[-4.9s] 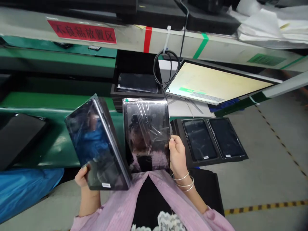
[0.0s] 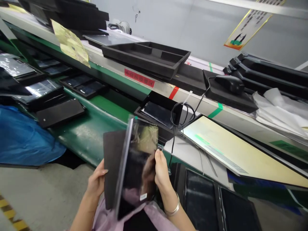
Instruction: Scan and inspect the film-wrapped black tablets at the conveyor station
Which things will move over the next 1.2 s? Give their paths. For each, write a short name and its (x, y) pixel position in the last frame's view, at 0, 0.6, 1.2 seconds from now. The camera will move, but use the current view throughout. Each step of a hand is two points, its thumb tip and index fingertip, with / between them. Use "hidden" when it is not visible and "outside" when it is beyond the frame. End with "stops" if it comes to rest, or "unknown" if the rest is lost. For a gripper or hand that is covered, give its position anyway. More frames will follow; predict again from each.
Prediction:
film-wrapped black tablet: (138, 167) (135, 159) (135, 163)
left hand: (108, 169)/(112, 156) (121, 164)/(122, 149) (120, 163)/(123, 155)
right hand: (158, 149)/(152, 153) (158, 152)/(157, 158) (157, 157)/(154, 156)

